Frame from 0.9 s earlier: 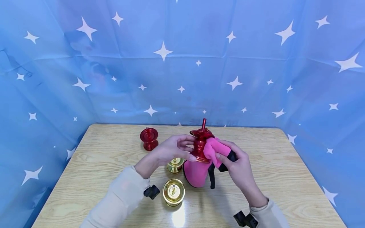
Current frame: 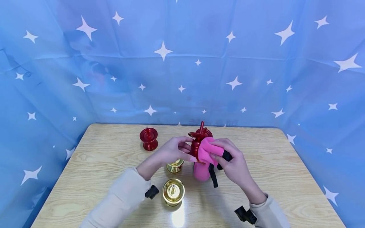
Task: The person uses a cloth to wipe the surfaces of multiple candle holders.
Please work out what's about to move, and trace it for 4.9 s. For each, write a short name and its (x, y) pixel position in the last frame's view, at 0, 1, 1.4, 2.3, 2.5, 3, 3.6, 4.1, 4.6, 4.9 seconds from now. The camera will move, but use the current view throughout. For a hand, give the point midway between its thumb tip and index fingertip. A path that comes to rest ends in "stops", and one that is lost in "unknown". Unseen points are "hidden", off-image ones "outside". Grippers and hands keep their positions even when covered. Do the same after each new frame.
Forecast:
red candle holder: (197, 146) (199, 147) (201, 146) (200, 148) (201, 147) (198, 147) (201, 148) (197, 151) (198, 151) (203, 151)
pink cloth with black trim: (209, 157) (210, 161) (208, 163) (210, 162) (208, 164) (208, 160) (207, 167) (205, 167) (209, 163) (203, 172)

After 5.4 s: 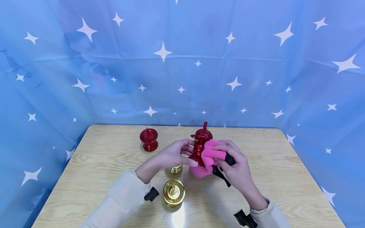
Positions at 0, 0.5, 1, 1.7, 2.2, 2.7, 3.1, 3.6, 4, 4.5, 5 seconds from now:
red candle holder: (199, 149) (202, 151) (200, 149) (200, 150) (199, 150) (198, 151) (200, 153) (199, 158) (197, 158) (182, 137) (175, 134)
pink cloth with black trim: (210, 159) (204, 171) (209, 163) (207, 167) (211, 162) (209, 161) (208, 169) stops
left hand: (202, 154) (200, 156) (200, 154) (203, 155) (199, 156) (198, 157) (198, 153) (199, 146) (195, 144) (179, 130) (173, 129)
right hand: (218, 154) (217, 156) (220, 154) (217, 155) (217, 155) (216, 157) (218, 158) (216, 162) (214, 162) (223, 159) (228, 162)

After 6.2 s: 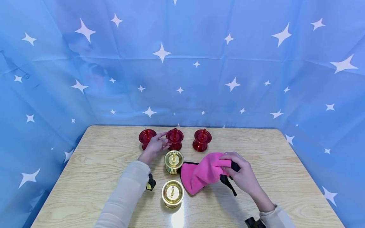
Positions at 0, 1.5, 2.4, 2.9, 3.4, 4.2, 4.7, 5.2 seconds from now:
red candle holder: (147, 138) (148, 140) (190, 143) (191, 151) (195, 153) stops
pink cloth with black trim: (205, 172) (206, 171) (210, 151) (208, 162) (205, 165) (205, 165) (207, 165) (211, 160)
left hand: (171, 137) (147, 137) (189, 139) (196, 148) (200, 153) (203, 153) (199, 153) (198, 148)
right hand: (226, 164) (228, 163) (222, 143) (209, 153) (209, 155) (210, 156) (213, 154) (218, 150)

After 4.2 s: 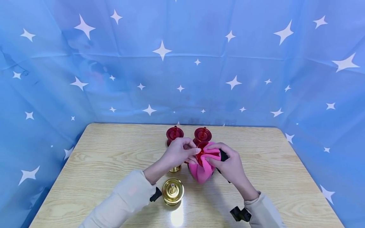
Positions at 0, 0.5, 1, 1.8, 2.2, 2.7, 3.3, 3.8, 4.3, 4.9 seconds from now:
pink cloth with black trim: (205, 164) (208, 163) (211, 158) (206, 166) (204, 165) (212, 160) (206, 158) (206, 158) (209, 156) (208, 156)
left hand: (203, 152) (199, 152) (198, 147) (200, 151) (200, 151) (195, 148) (196, 148) (196, 148) (197, 150) (198, 153)
right hand: (210, 154) (214, 153) (218, 148) (207, 160) (208, 160) (223, 147) (212, 152) (213, 157) stops

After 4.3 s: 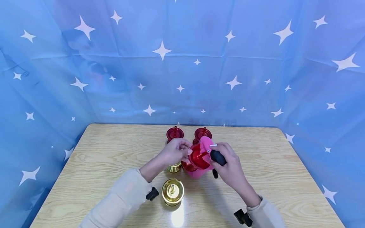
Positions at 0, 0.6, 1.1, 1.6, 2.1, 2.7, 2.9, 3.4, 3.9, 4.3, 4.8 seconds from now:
red candle holder: (196, 158) (196, 160) (195, 155) (194, 152) (198, 169) (192, 156) (195, 163) (191, 153) (193, 150) (194, 153) (198, 168)
pink cloth with black trim: (209, 156) (208, 157) (205, 165) (203, 166) (202, 154) (203, 166) (206, 159) (202, 165) (201, 165) (203, 165) (202, 153)
left hand: (197, 150) (198, 153) (198, 149) (196, 146) (200, 157) (194, 147) (198, 152) (193, 143) (197, 148) (194, 147) (200, 155)
right hand: (214, 156) (214, 158) (217, 151) (213, 156) (210, 159) (211, 163) (210, 160) (211, 159) (211, 158) stops

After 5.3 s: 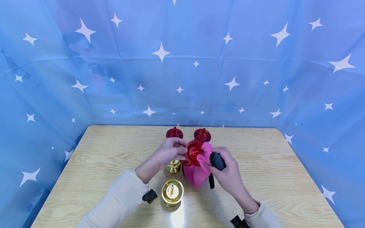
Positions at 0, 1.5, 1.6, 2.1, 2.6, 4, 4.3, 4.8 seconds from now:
red candle holder: (193, 154) (189, 148) (188, 145) (194, 149) (194, 147) (193, 149) stops
pink cloth with black trim: (202, 165) (208, 155) (206, 158) (204, 161) stops
left hand: (193, 148) (187, 139) (187, 136) (195, 141) (198, 146) (196, 148) (197, 148) (200, 149)
right hand: (212, 159) (222, 151) (221, 153) (214, 154) (214, 153) (212, 155) stops

